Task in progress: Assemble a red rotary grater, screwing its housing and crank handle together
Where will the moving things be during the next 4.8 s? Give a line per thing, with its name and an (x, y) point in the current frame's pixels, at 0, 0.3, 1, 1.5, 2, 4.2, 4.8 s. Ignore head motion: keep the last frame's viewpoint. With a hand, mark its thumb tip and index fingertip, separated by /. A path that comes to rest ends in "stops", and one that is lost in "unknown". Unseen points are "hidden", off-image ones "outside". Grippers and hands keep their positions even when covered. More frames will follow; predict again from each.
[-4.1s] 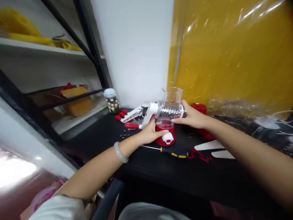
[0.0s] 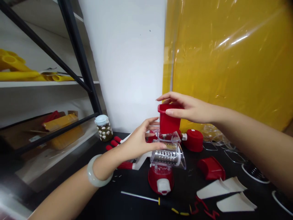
red square food pusher: (170, 119) (164, 118) (168, 120) (168, 128) (168, 138) stops
left hand: (164, 146)/(160, 119) (172, 134)/(165, 111) (158, 118)/(167, 117) (160, 124)/(171, 122) (128, 124)/(140, 113) (167, 169)/(166, 161) (167, 169)/(165, 161)
right hand: (164, 114)/(157, 103) (154, 110)/(157, 105) (168, 125)/(159, 105) (166, 138)/(157, 120) (215, 86)/(196, 70) (218, 126)/(218, 122) (224, 127)/(226, 123)

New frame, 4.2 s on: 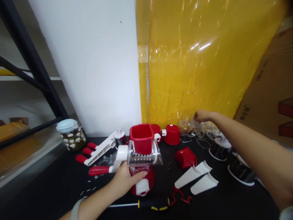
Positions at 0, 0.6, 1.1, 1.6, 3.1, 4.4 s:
red rotary grater with crank handle: (142, 164) (142, 166) (144, 161) (156, 135) (145, 115) (176, 104)
red square food pusher: (142, 138) (142, 138) (145, 136) (162, 113) (144, 92) (180, 82)
clear plastic grater housing: (187, 128) (187, 128) (187, 128) (187, 127) (177, 129) (147, 154)
left hand: (145, 171)/(144, 162) (145, 171)/(143, 163) (148, 169)/(146, 159) (161, 142)/(159, 133) (151, 119)/(149, 113) (181, 106)/(179, 102)
right hand: (191, 120)/(191, 117) (195, 120)/(196, 117) (195, 120)/(197, 116) (192, 121)/(193, 118) (182, 119)/(183, 121) (166, 136)/(167, 139)

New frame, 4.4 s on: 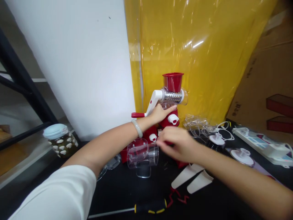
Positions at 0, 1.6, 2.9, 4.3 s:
red rotary grater with crank handle: (170, 103) (168, 103) (170, 104) (180, 108)
red square food pusher: (173, 82) (171, 82) (173, 83) (188, 91)
clear plastic grater housing: (194, 124) (184, 122) (192, 121) (198, 119)
left hand: (176, 106)/(173, 102) (173, 106)/(172, 102) (175, 106)/(174, 102) (186, 112)/(184, 105)
right hand: (160, 139)/(162, 142) (185, 116)/(185, 118) (194, 114)/(192, 114) (182, 109)/(180, 96)

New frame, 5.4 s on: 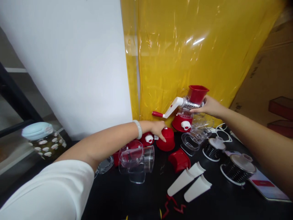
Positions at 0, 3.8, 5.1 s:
red rotary grater with crank handle: (187, 111) (186, 123) (190, 123)
red square food pusher: (197, 94) (188, 107) (194, 108)
left hand: (165, 143)/(167, 131) (181, 123)/(176, 115) (183, 124)/(180, 117)
right hand: (190, 111)/(190, 100) (199, 118)/(199, 115) unknown

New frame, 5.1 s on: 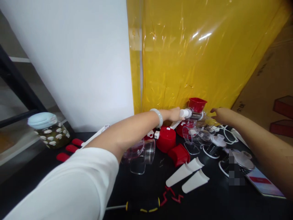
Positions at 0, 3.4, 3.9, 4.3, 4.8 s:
red rotary grater with crank handle: (191, 120) (198, 147) stops
red square food pusher: (197, 105) hidden (214, 144) stops
left hand: (185, 120)/(182, 114) (110, 166)/(115, 145) (133, 174)/(131, 152) (134, 172)/(130, 150) (135, 179)/(132, 152)

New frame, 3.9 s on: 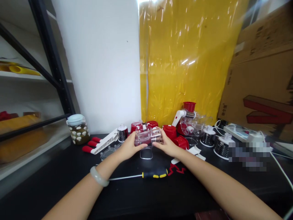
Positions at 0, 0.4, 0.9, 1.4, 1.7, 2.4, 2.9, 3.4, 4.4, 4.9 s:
clear plastic grater housing: (147, 137) (148, 138) (149, 139) (151, 141) (151, 143) (103, 114) (113, 117) (108, 115) (104, 114) (127, 127)
small clear plastic mount: hidden hidden hidden hidden hidden (122, 148) (119, 149) (137, 140) (182, 116) (180, 122)
left hand: (147, 145)/(143, 134) (147, 145)/(143, 133) (148, 149)/(144, 134) (148, 151)/(145, 132) (150, 155)/(146, 135) (98, 117)/(97, 111) (111, 120)/(106, 115) (107, 118)/(101, 114) (101, 115)/(97, 114) (129, 132)/(123, 121)
right hand: (153, 144)/(155, 127) (154, 144)/(156, 127) (155, 145)/(156, 128) (156, 154)/(160, 129) (156, 156)/(160, 132) (152, 144)/(150, 141) (119, 155)/(120, 149) unknown

